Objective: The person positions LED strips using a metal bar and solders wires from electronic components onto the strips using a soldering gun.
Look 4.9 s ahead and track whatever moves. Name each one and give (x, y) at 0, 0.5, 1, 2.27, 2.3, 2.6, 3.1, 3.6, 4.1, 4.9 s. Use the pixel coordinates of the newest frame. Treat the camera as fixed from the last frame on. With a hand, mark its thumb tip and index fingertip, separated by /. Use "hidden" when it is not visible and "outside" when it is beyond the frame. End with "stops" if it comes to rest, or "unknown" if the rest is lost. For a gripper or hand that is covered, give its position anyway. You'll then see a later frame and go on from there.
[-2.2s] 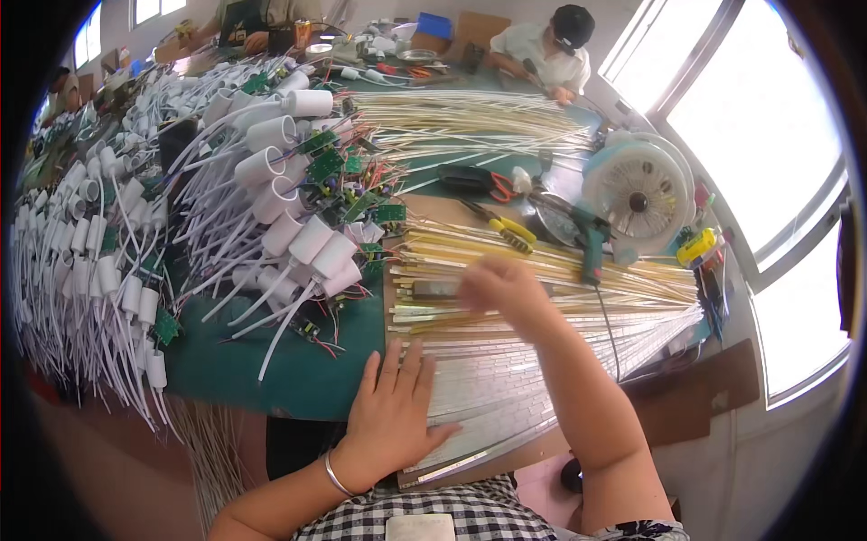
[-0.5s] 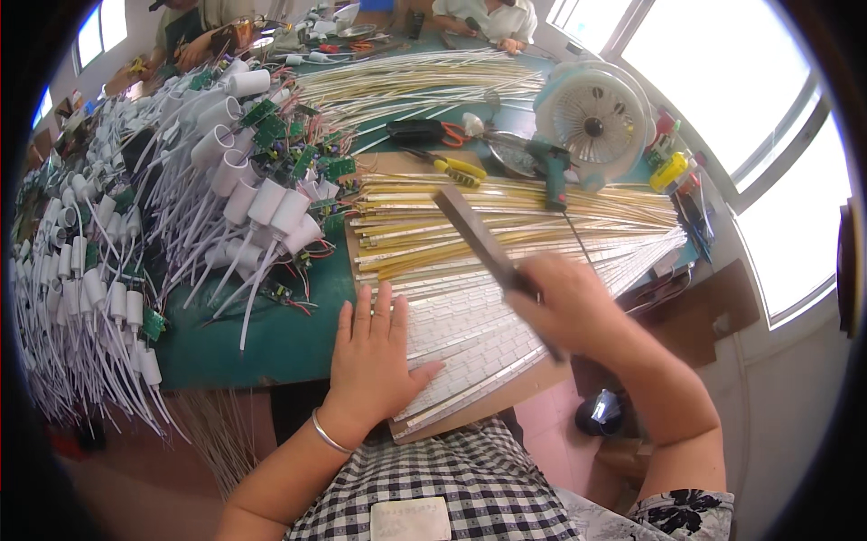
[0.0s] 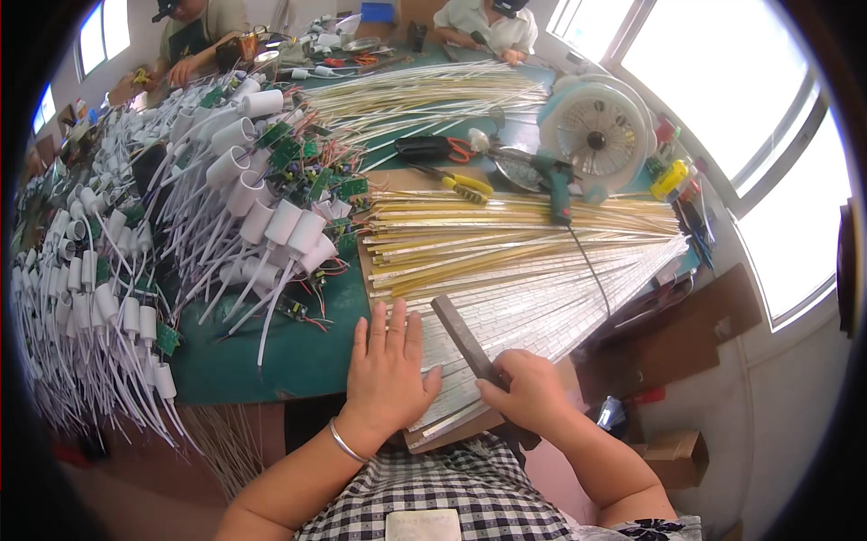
flat metal bar: (482, 368) (454, 361) (449, 353) (452, 363) stops
green soldering gun: (554, 174) (554, 174) (554, 174) (596, 161) (607, 161) (699, 242) (629, 348) (618, 362) (613, 361) (604, 389)
white cap with cable and circuit board: hidden hidden hidden hidden hidden hidden (366, 318) (366, 318) (366, 318) (328, 345)
left hand: (436, 367)/(412, 318) (426, 367)/(406, 315) (416, 414)/(406, 357) (340, 383)/(330, 382) (327, 373)/(315, 377) (285, 183)/(244, 125) (300, 243)/(304, 199) (349, 359)/(346, 304) (283, 338)/(305, 315) (387, 353)/(384, 346)
right hand: (475, 384)/(500, 376) (451, 369)/(455, 340) (445, 370)/(451, 339) (586, 198)/(599, 198) (596, 200)/(610, 199) (663, 271)/(676, 260) (598, 383)/(599, 371) (586, 396)/(578, 380) (589, 394)/(583, 379) (573, 430)/(560, 405)

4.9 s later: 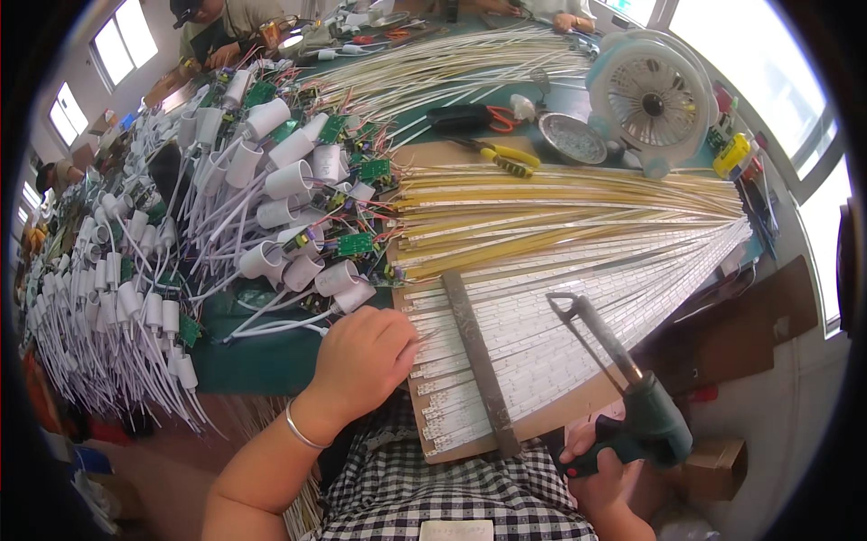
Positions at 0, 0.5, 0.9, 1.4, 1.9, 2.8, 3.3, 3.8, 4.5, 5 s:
green soldering gun: (652, 414) (612, 461) (655, 443) (634, 474) (592, 502) (569, 504) (565, 495) (566, 499) (579, 495) (519, 452)
white cap with cable and circuit board: (345, 338) (331, 430) (194, 271) (302, 449) (372, 445) stops
left hand: (410, 348)/(406, 340) (411, 456)/(409, 449) (179, 150)/(193, 152) (373, 475)/(373, 470) (412, 467)/(418, 461) (416, 462)/(421, 454) stops
right hand: (610, 452)/(602, 417) (580, 496)/(563, 494) (616, 464)/(623, 419) (592, 494)/(588, 453) (549, 518)/(548, 497) (542, 516)/(551, 485) (523, 509)/(527, 480) (529, 514)/(534, 485) (552, 515)/(556, 481) (496, 474)/(494, 397)

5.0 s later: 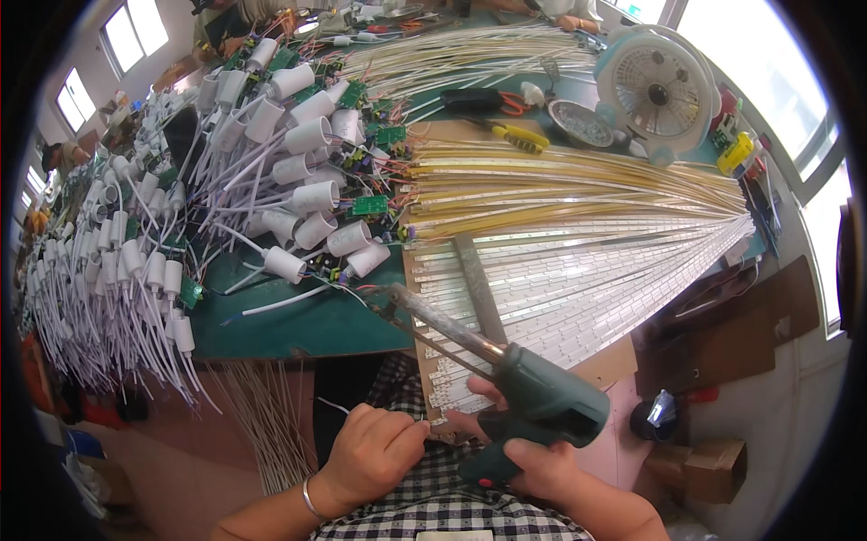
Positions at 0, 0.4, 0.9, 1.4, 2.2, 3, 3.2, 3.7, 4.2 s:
green soldering gun: (542, 395) (529, 409) (528, 412) (523, 409) (580, 489) (579, 485) (589, 478) (604, 465) (599, 467)
white cap with cable and circuit board: (368, 421) (368, 419) (380, 418) (375, 414) (379, 408) stops
left hand: (414, 443)/(424, 429) (414, 443)/(423, 429) (416, 432)/(414, 415) (423, 435)/(419, 429) stops
right hand: (506, 445)/(502, 366) (487, 449)/(502, 358) (483, 450)/(498, 362) (479, 451)/(486, 372) (549, 491)/(558, 467) (550, 492)/(565, 461) (549, 486)/(562, 460) (555, 477)/(559, 452) (558, 482)/(558, 462)

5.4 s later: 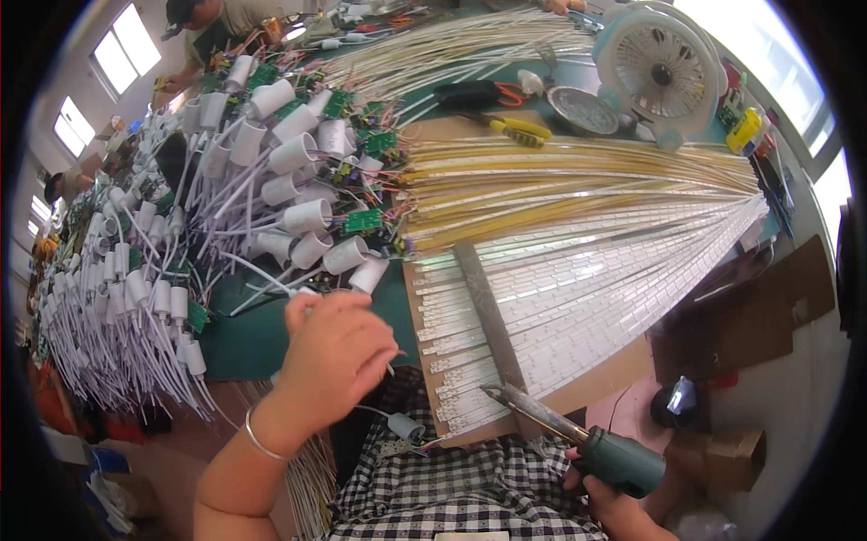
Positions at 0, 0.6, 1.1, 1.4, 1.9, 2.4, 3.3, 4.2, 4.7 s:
green soldering gun: (618, 460) (614, 479) (605, 488) (593, 490) (584, 490) (587, 493) (641, 438) (550, 424) (549, 421)
white cap with cable and circuit board: (308, 299) (339, 385) (353, 391) stops
left hand: (386, 357)/(385, 349) (425, 430)/(425, 426) (437, 439)/(432, 435) stops
right hand: (587, 481)/(578, 454) (570, 492)/(582, 458) (562, 497)/(572, 468) (558, 497)/(569, 470) (553, 498)/(564, 471) (557, 500)/(567, 472) (608, 473)/(609, 408) (504, 468)/(519, 360) (504, 463)/(517, 359)

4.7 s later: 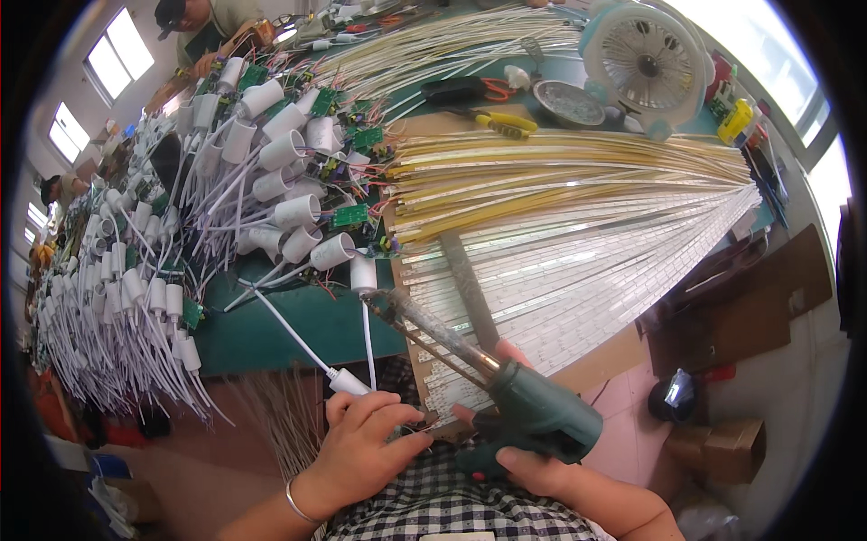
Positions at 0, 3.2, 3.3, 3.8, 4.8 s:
green soldering gun: (539, 408) (622, 453) (628, 439) (629, 433) (631, 419)
white cap with cable and circuit board: (348, 385) (344, 389) (342, 388) (342, 387) (387, 405)
left hand: (409, 449)/(422, 442) (437, 425)/(427, 427) (437, 424)/(425, 428) (434, 423)/(425, 427) (367, 369)/(343, 347)
right hand: (495, 451)/(506, 348) (587, 482)/(577, 453) (600, 465)/(579, 447) (609, 459)/(581, 439) (612, 442)/(588, 424)

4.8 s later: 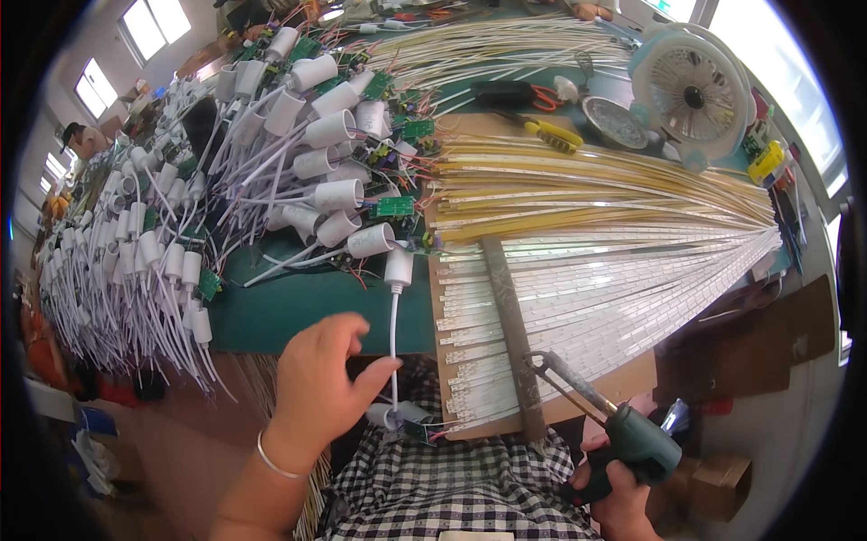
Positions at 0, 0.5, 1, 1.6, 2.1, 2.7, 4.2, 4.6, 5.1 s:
green soldering gun: (638, 441) (644, 434) (651, 429) (649, 433) (643, 442) (621, 480) (592, 489) stops
white cap with cable and circuit board: (398, 268) (365, 274) (301, 303) stops
white cap with cable and circuit board: (371, 241) (371, 241) (371, 241) (352, 213) (346, 438) (375, 432) (394, 427) stops
left hand: (389, 364)/(366, 339) (279, 285)/(295, 274) (370, 339)/(385, 322) (348, 131)/(356, 124) (431, 451)/(440, 443) (442, 425)/(439, 417) (449, 425)/(437, 417) stops
right hand: (619, 462)/(596, 441) (626, 455)/(606, 432) (628, 453)/(604, 433) (627, 456)/(607, 429) (617, 466)/(606, 425) (572, 492)/(578, 464) (557, 497)/(567, 472) stops

